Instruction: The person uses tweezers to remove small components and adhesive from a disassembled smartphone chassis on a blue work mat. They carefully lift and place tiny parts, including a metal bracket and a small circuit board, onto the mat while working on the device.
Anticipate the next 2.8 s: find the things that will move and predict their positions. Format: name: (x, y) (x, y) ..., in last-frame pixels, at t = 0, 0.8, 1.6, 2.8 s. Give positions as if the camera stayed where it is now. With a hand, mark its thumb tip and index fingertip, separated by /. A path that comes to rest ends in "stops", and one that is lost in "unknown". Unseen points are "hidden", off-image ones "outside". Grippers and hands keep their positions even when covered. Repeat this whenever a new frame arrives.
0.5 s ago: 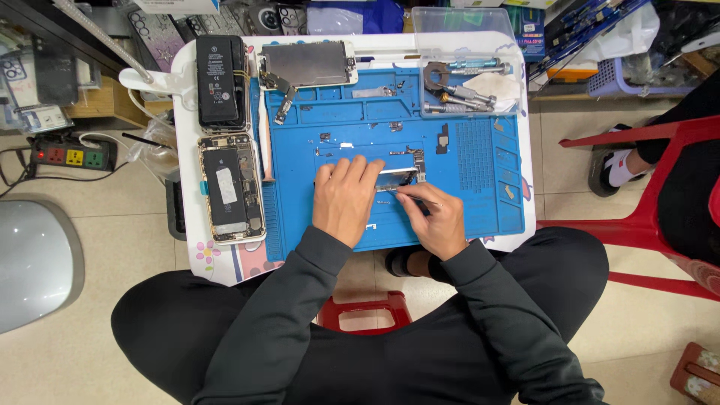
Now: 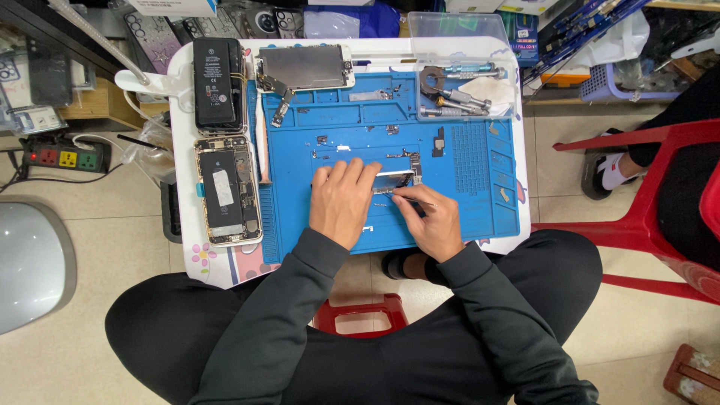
thin metal tweezers: (411, 199) (412, 204) (412, 205) (449, 119)
right hand: (398, 196)/(392, 193) (400, 199)/(391, 199) (400, 201)/(393, 203) (420, 121)/(414, 125)

